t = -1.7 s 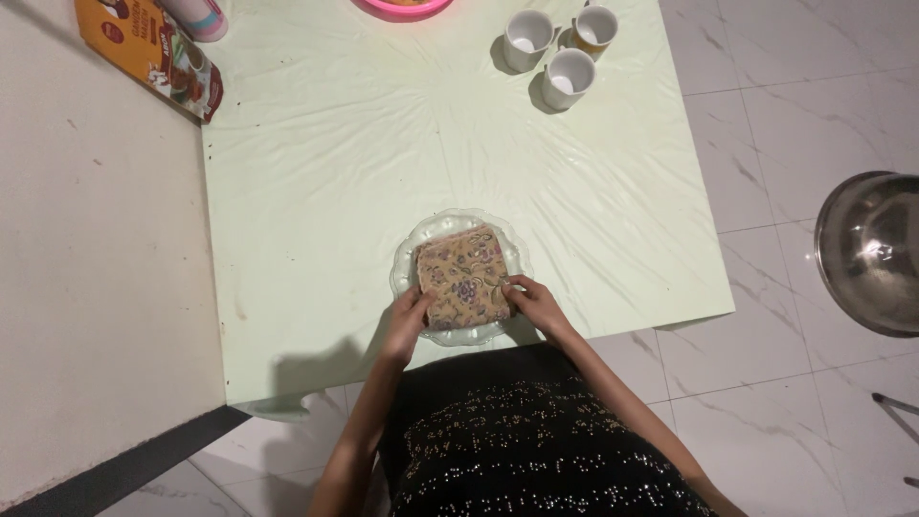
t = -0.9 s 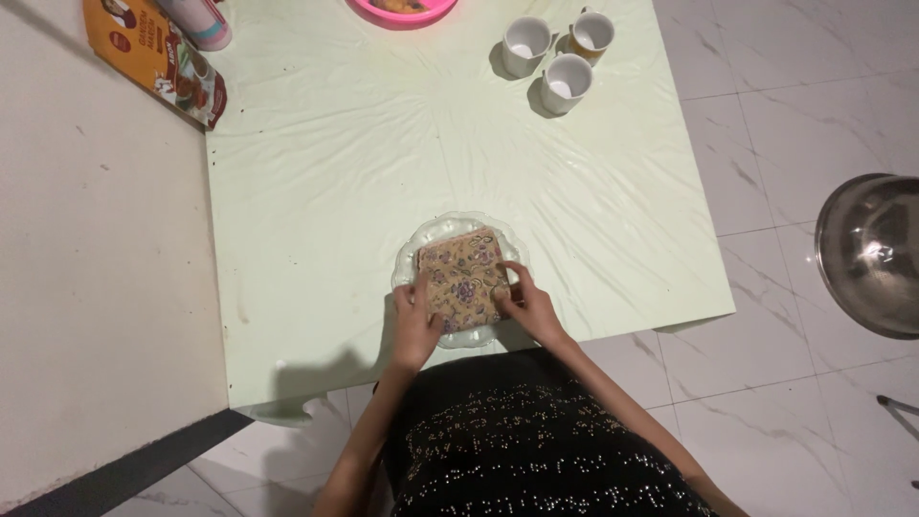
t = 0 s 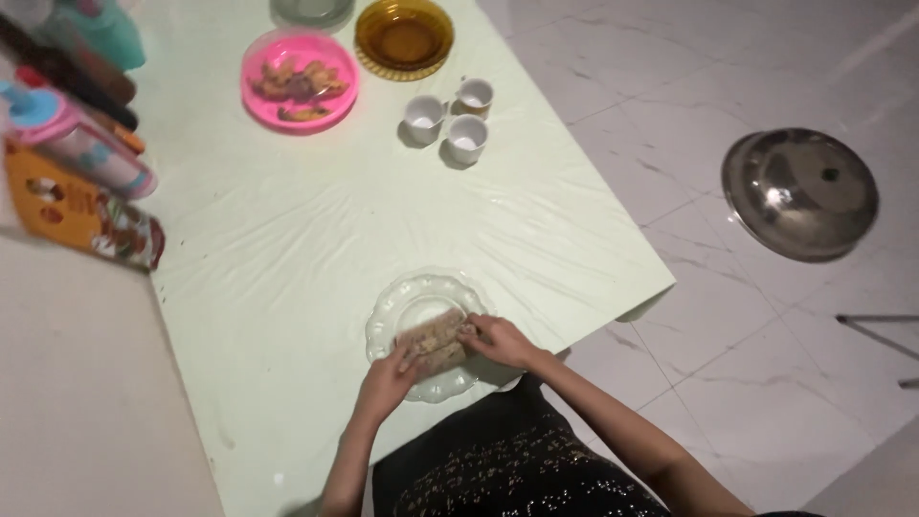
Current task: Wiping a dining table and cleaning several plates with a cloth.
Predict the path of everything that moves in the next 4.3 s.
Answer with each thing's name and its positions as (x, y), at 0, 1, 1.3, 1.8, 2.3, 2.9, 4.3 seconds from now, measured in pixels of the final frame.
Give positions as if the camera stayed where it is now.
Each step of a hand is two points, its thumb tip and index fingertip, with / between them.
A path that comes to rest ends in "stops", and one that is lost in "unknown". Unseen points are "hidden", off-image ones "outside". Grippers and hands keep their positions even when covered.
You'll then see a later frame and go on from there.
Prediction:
beige floral cloth: (434, 343) (432, 375) (424, 371) (408, 380) (390, 353) (384, 366) (385, 384)
left hand: (424, 364)/(415, 342) (435, 379)/(411, 369) (422, 381)/(412, 371) (402, 395)/(410, 374) (383, 369)/(371, 344) (358, 362)/(371, 352) (363, 380)/(387, 377)
right hand: (461, 338)/(466, 332) (450, 342)/(465, 319) (438, 363)/(473, 345) (424, 358)/(421, 358) (418, 369)/(416, 349) (410, 373)/(412, 358) (388, 389)/(411, 349)

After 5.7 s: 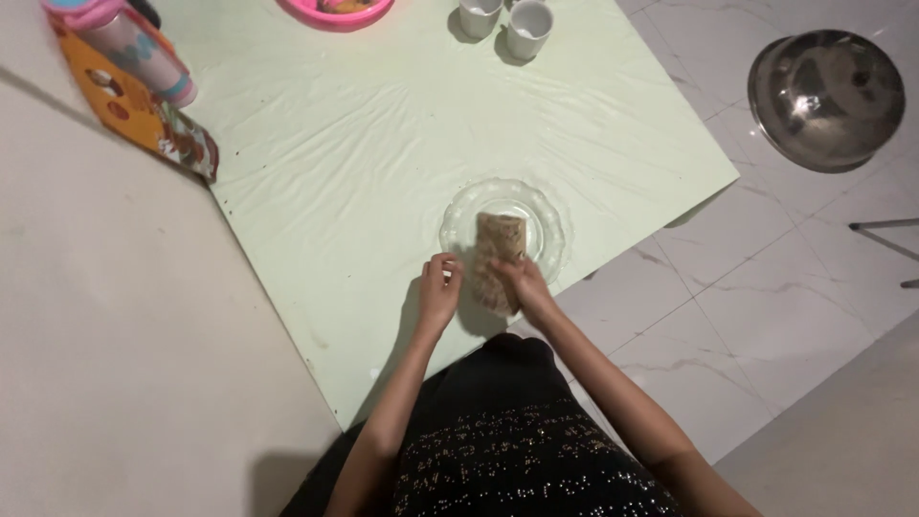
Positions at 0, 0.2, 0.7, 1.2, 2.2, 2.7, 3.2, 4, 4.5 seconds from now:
beige floral cloth: (498, 261) (534, 212) (501, 222) (481, 238) (508, 218) (519, 276) (573, 216) (515, 266) (566, 181)
left hand: (459, 264)/(455, 260) (469, 273)/(442, 240) (477, 284)/(441, 224) (481, 284)/(450, 218) (483, 286)/(450, 218) (483, 284)/(450, 218) (482, 278)/(442, 217) (489, 276)/(451, 220) (487, 279)/(453, 222)
right hand: (495, 262)/(493, 255) (538, 235)/(561, 184) (487, 240)/(508, 203) (476, 253)/(477, 218) (505, 232)/(506, 203) (511, 293)/(503, 266) (565, 235)/(560, 206) (520, 281)/(494, 254) (563, 201)/(544, 181)

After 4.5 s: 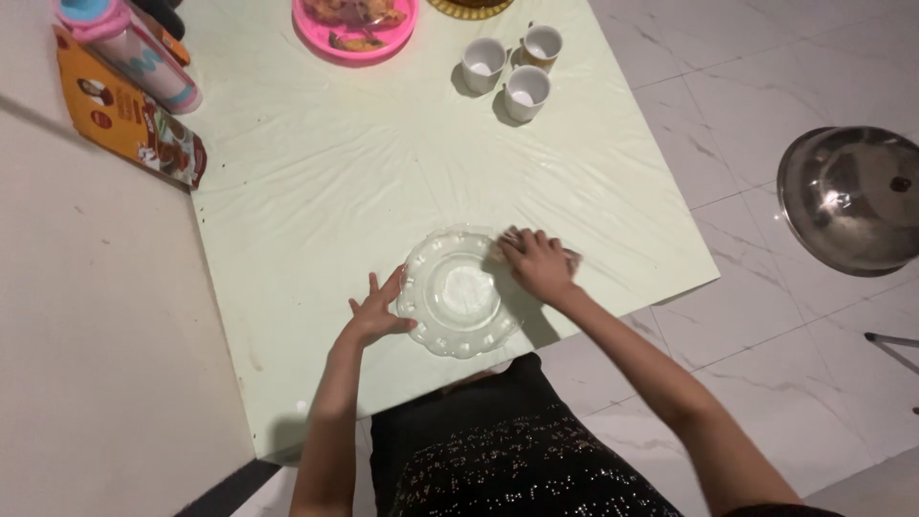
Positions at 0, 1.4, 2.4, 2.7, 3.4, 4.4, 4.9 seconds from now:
beige floral cloth: (523, 248) (522, 306) (523, 298) (525, 301) (448, 323) (437, 237) (416, 310)
left hand: (420, 330)/(403, 265) (414, 309)/(388, 257) (424, 321)/(417, 286) (423, 319)/(393, 260) (429, 338)/(386, 268) (431, 340)/(403, 284) (426, 338)/(409, 290)
right hand: (516, 268)/(501, 244) (511, 321)/(506, 290) (510, 318)/(505, 282) (506, 319)/(505, 287) (449, 347)/(426, 316) (437, 256)/(440, 214) (421, 333)/(401, 303)

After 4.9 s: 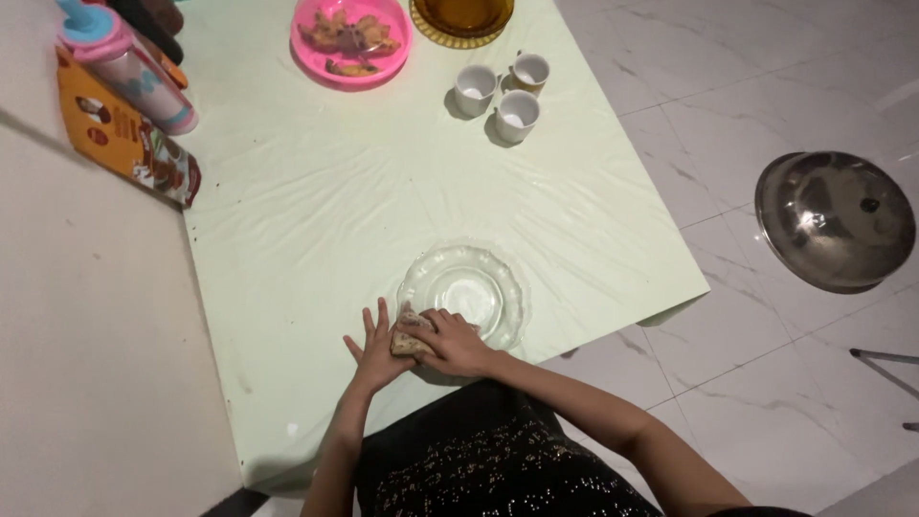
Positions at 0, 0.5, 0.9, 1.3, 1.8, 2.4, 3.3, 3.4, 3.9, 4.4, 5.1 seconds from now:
beige floral cloth: (415, 335) (426, 272) (433, 278) (436, 332) (512, 274) (433, 304) (448, 325) (460, 342) (535, 310) (433, 295) (429, 336)
left hand: (424, 364)/(406, 316) (426, 350)/(414, 319) (426, 349)/(415, 318) (429, 352)/(415, 323) (429, 349)/(415, 320) (428, 351)/(416, 322) (430, 354)/(418, 323) (431, 355)/(418, 323) (431, 353)/(418, 323) (424, 347)/(426, 338) (413, 344)/(418, 348)
right hand: (420, 358)/(400, 328) (425, 295)/(409, 263) (434, 296)/(426, 259) (442, 350)/(424, 319) (513, 292)/(493, 278) (438, 321)/(425, 287) (457, 336)/(431, 316) (468, 354)/(439, 332) (508, 334)/(499, 317) (440, 312)/(417, 291) (438, 352)/(414, 327)

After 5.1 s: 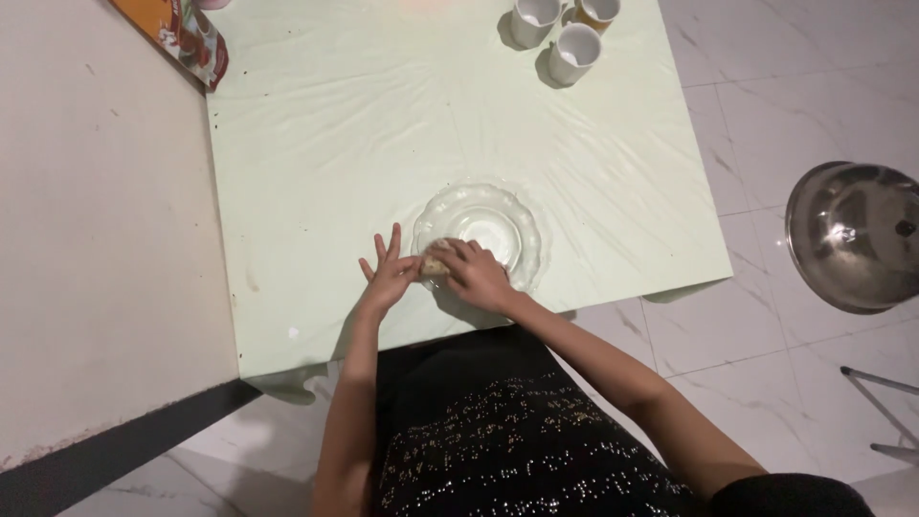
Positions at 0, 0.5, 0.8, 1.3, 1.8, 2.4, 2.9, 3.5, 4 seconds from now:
beige floral cloth: (444, 263) (531, 278) (585, 281) (581, 274) (583, 276) (544, 239) (495, 203) (472, 220) (509, 209)
clear scalloped glass plate: (478, 246) (478, 246) (478, 246) (483, 236) (499, 249) (459, 246) (464, 236) stops
left hand: (424, 269)/(427, 275) (438, 270)/(431, 266) (475, 291)/(451, 229) (461, 288)/(495, 266) (498, 251)/(501, 243) (460, 248)/(477, 213) (478, 263)/(488, 223) (473, 260)/(487, 229) (470, 264)/(484, 219)
right hand: (450, 281)/(430, 250) (527, 295)/(519, 268) (585, 267)/(598, 248) (582, 268)/(604, 246) (585, 270)/(604, 249) (547, 216)/(562, 193) (489, 201)/(484, 164) (455, 207)/(453, 186) (504, 170)/(500, 180)

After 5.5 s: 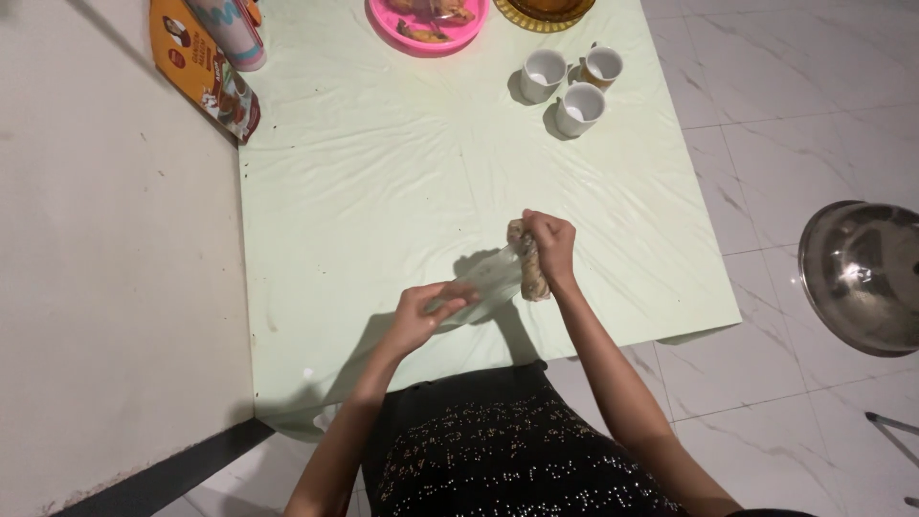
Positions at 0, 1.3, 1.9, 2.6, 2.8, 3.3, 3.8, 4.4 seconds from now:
beige floral cloth: (528, 260) (526, 267) (541, 249) (510, 282) (506, 258) (480, 295) (504, 285) (499, 270)
clear scalloped glass plate: (478, 289) (491, 286) (483, 288) (477, 299) (472, 309) (464, 285) (475, 297) (487, 275)
left hand: (467, 305)/(474, 291) (483, 298)/(484, 286) (452, 323)/(458, 316) (498, 304)/(491, 296) (486, 294)/(486, 284) (457, 259)/(461, 249) (480, 288)/(476, 277) (479, 236)/(491, 245)
right hand: (526, 216)/(523, 235) (500, 225)/(509, 229) (541, 204)/(533, 223) (502, 236)/(495, 248) (513, 224)/(505, 219) (475, 296)/(490, 255) (509, 261)/(505, 256) (501, 248)/(498, 217)

